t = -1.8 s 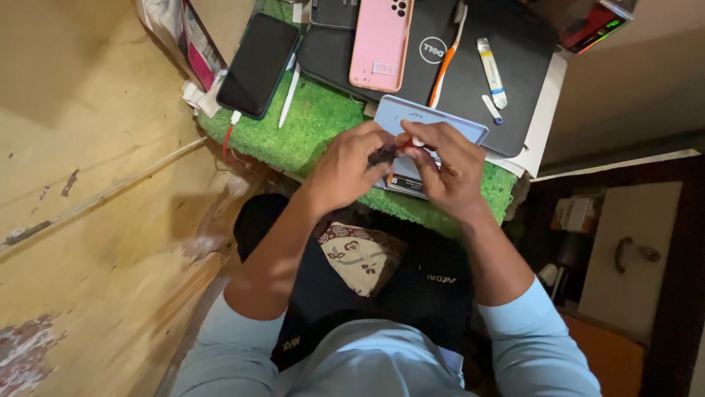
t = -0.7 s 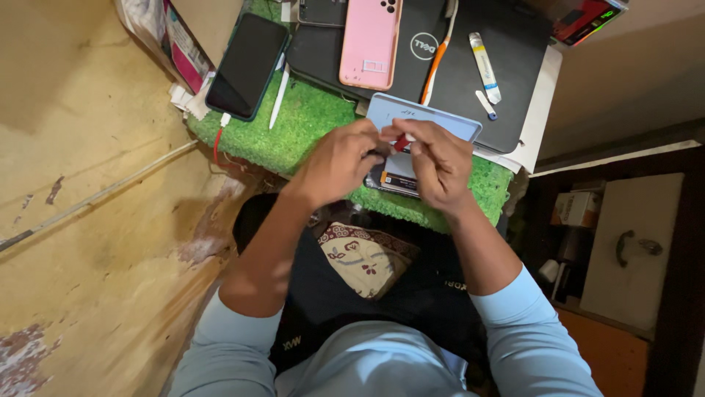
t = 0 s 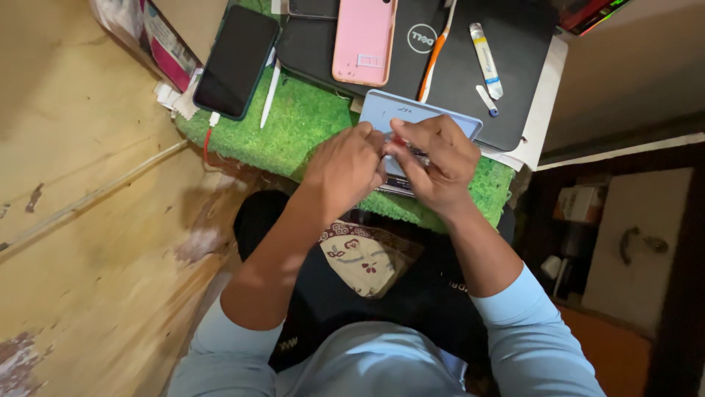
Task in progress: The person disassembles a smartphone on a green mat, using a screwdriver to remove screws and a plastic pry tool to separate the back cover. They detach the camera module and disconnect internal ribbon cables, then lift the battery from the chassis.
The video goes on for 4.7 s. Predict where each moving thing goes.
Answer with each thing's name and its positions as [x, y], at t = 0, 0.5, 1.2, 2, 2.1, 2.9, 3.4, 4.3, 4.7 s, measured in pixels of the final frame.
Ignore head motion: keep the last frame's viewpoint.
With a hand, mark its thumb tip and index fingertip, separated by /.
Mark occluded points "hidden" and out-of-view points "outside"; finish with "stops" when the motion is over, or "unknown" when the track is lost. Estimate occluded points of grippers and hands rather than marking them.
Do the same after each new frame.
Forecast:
red precision screwdriver with white cap: [397, 142] [399, 146] [436, 137] [426, 140] [423, 138] [397, 141] [393, 138] [400, 134] [399, 136]
left hand: [376, 165]/[375, 146] [374, 174]/[369, 162] [373, 161]/[364, 157] [337, 63]/[334, 38] [337, 70]/[334, 38] [374, 196]/[367, 150] [377, 195]/[366, 149] [371, 161]/[371, 151] [379, 164]/[385, 142]
right hand: [388, 143]/[397, 120] [395, 150]/[399, 126] [436, 138]/[452, 112] [420, 139]/[434, 112] [414, 138]/[427, 109] [400, 142]/[389, 111] [387, 141]/[382, 118] [388, 137]/[391, 110] [382, 140]/[395, 110]

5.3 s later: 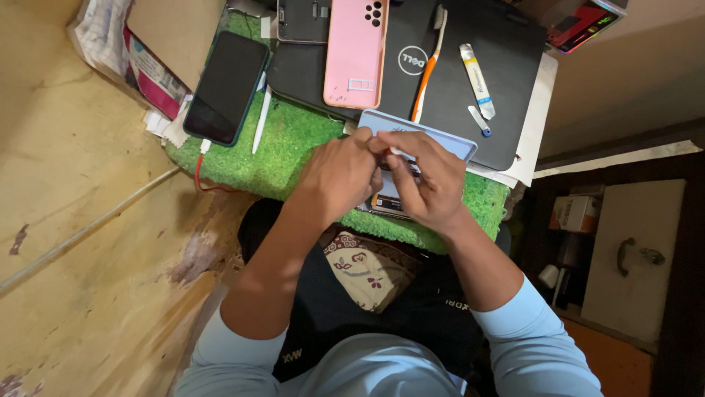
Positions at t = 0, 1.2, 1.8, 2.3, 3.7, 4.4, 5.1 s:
red precision screwdriver with white cap: [392, 152] [410, 150] [438, 146] [406, 144] [392, 145] [375, 162] [380, 155]
left hand: [371, 175]/[369, 157] [372, 177]/[371, 153] [334, 108]/[326, 101] [340, 116]/[334, 109] [373, 214]/[353, 190] stops
right hand: [388, 153]/[387, 131] [414, 146]/[411, 126] [439, 141]/[445, 116] [404, 140]/[405, 112] [388, 141]/[387, 119] [379, 164]/[363, 139] [373, 159]/[371, 132]

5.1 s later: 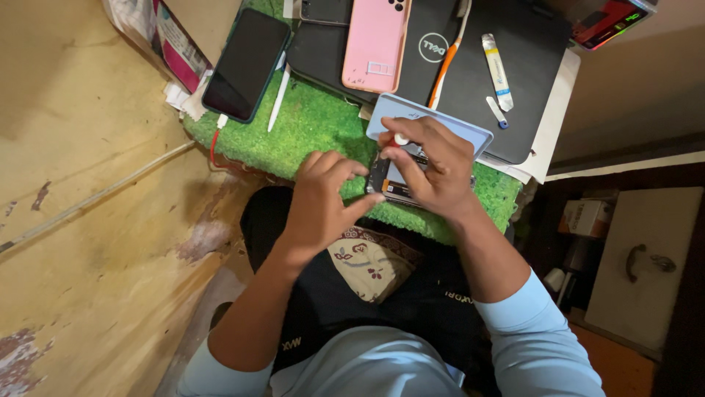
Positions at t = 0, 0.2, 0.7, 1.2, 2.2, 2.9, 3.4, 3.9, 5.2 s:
red precision screwdriver with white cap: [393, 143] [387, 152] [386, 152] [389, 149] [425, 129] [433, 124] [398, 140] [385, 145] [380, 163]
left hand: [379, 200]/[362, 175] [361, 176]/[362, 167] [370, 169]/[363, 159] [375, 175]/[365, 153] [371, 167]/[361, 160] [352, 67]/[351, 66] [354, 101]/[349, 100] [370, 200]/[358, 161] [380, 199]/[369, 164]
right hand: [385, 148]/[386, 120] [385, 160]/[379, 129] [373, 166]/[380, 129] [374, 153]/[381, 120] [427, 129]/[440, 102] [434, 123]/[450, 95] [390, 145]/[397, 113] [380, 146]/[384, 119] [384, 162]/[367, 140]

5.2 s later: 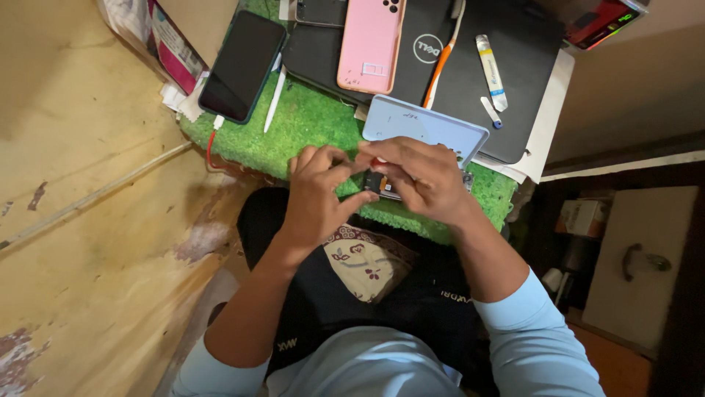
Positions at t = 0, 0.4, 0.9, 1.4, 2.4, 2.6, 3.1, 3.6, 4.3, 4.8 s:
red precision screwdriver with white cap: [377, 163] [377, 159] [377, 159] [371, 163] [374, 160] [371, 171] [412, 141] [478, 151] [402, 167] [401, 166]
left hand: [377, 199]/[366, 164] [379, 201]/[366, 165] [377, 201]/[366, 167] [373, 203]/[362, 169] [356, 182]/[362, 166] [356, 192]/[361, 171] [360, 177]/[353, 170] [351, 67]/[345, 64] [354, 187]/[367, 163] [356, 187]/[368, 165]
right hand: [380, 163]/[363, 141] [370, 169]/[368, 138] [371, 165]/[369, 141] [365, 167]/[361, 142] [368, 166]/[368, 140] [366, 178]/[364, 149] [414, 146]/[419, 117] [486, 152]/[507, 125] [399, 175]/[412, 140] [395, 174]/[408, 139]

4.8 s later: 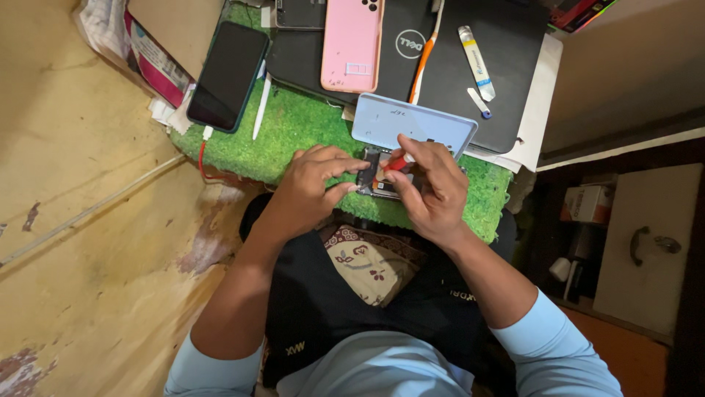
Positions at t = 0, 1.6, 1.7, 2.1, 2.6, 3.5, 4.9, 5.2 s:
red precision screwdriver with white cap: [395, 164] [394, 168] [395, 168] [393, 168] [394, 168] [366, 182] [366, 179] [362, 188]
right hand: [390, 173]/[400, 136] [389, 174]/[398, 141] [390, 173]/[399, 142] [390, 172]/[396, 142] [391, 172]/[397, 141] [360, 190]/[355, 166] [357, 187]/[350, 162] [362, 193]/[348, 173]

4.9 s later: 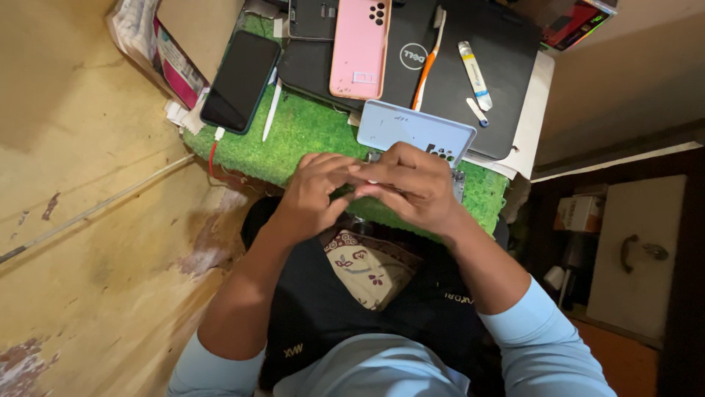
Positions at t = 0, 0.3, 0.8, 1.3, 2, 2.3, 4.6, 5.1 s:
red precision screwdriver with white cap: [368, 183] [364, 191] [366, 188] [368, 181] [368, 177] [387, 172] [501, 188] [498, 200]
right hand: [359, 192]/[353, 167] [363, 197]/[351, 177] [354, 198]/[353, 168] [360, 190]/[358, 163] [371, 185]/[370, 167] [386, 180]/[387, 159] [501, 193]/[516, 166] [486, 204]/[510, 184]

